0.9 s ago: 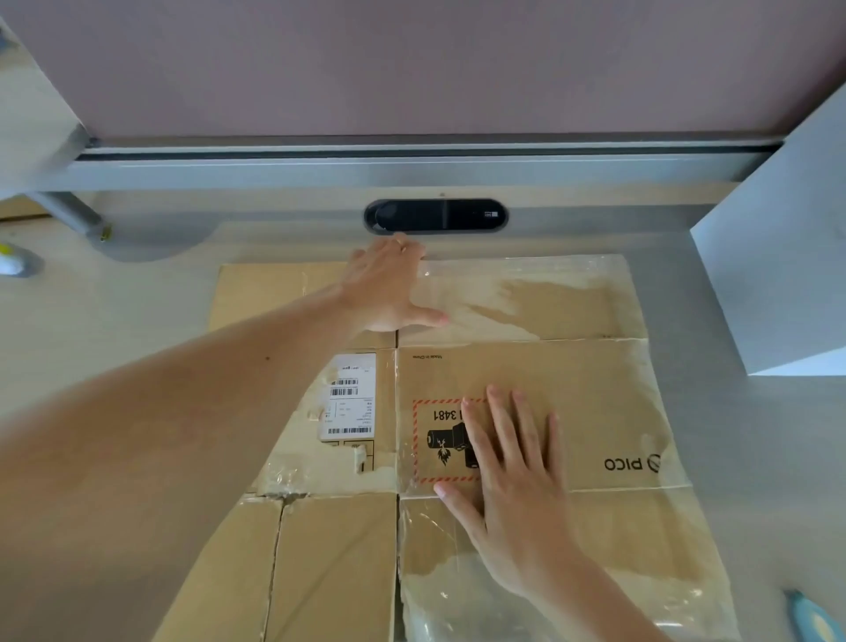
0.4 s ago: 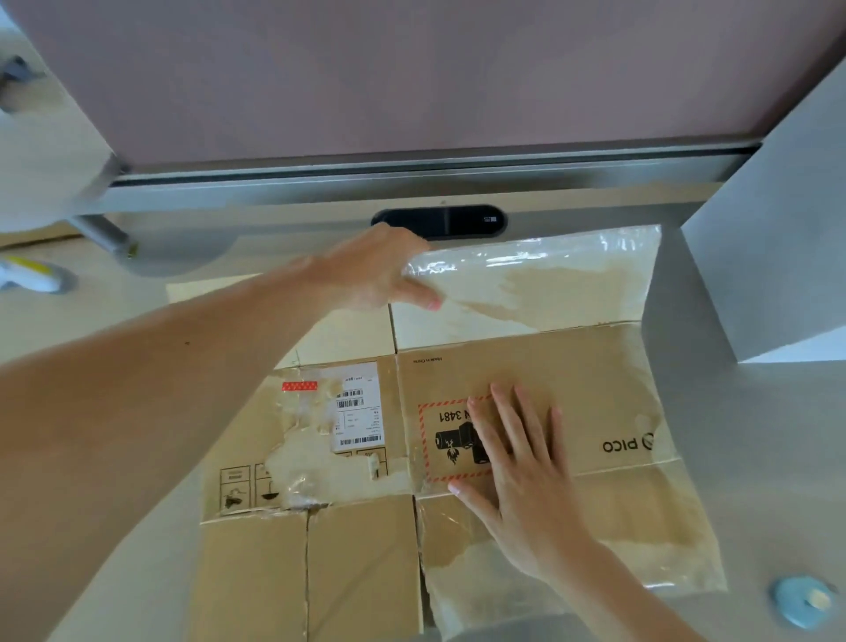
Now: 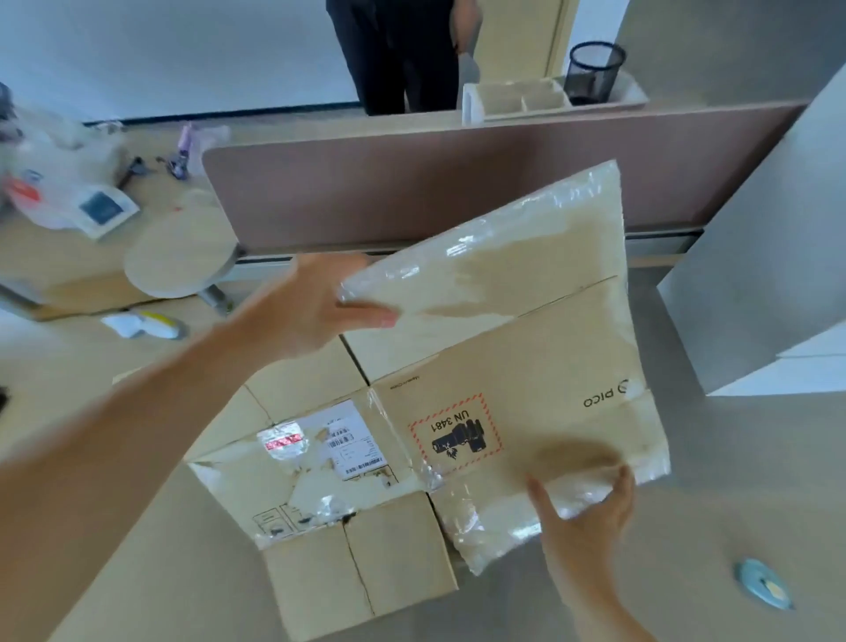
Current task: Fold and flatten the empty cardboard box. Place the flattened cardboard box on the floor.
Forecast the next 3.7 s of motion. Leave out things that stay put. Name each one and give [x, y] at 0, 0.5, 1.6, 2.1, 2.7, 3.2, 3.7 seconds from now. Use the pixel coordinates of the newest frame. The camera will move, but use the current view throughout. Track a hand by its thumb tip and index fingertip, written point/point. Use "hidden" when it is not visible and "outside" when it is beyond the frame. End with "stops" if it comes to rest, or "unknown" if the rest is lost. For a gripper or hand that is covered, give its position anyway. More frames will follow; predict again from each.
flattened brown PICO cardboard box: [430, 417] [395, 437] outside hidden hidden hidden hidden
left hand: [404, 315]/[388, 287] [293, 367]/[288, 349] outside unknown
right hand: [522, 478]/[618, 464] [520, 448]/[528, 449] outside/[26, 628] unknown

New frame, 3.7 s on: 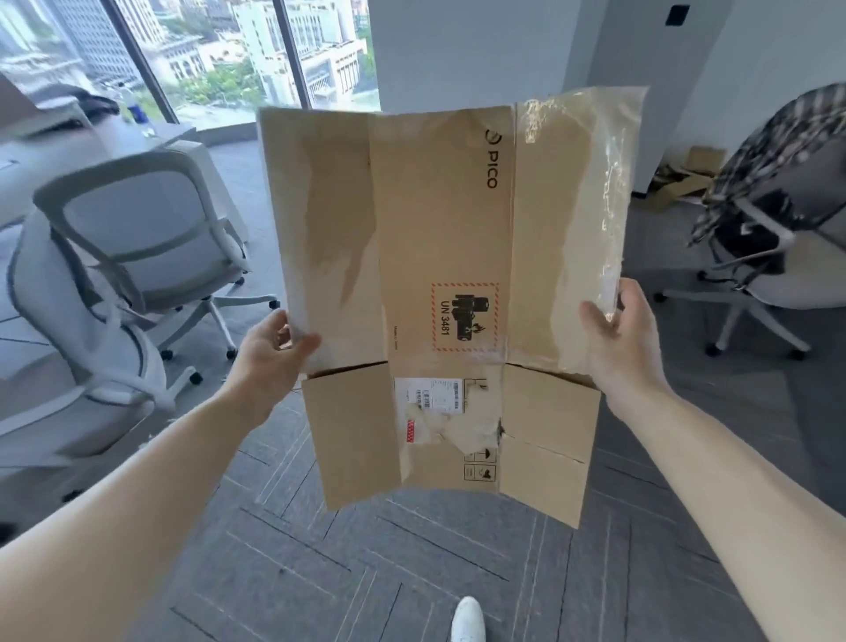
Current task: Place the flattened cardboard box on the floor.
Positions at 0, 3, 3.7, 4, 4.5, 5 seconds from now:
flattened brown PICO cardboard box: [446, 331] [438, 361] stops
left hand: [315, 341]/[317, 325] [397, 348]/[396, 351] [410, 343]/[399, 341] [412, 339]/[406, 336] [406, 335]/[402, 330] [416, 348]/[406, 330]
right hand: [585, 298]/[586, 289] [484, 375]/[493, 377] [476, 377]/[502, 380] [477, 377]/[503, 373] [475, 368]/[501, 357] [464, 366]/[481, 352]

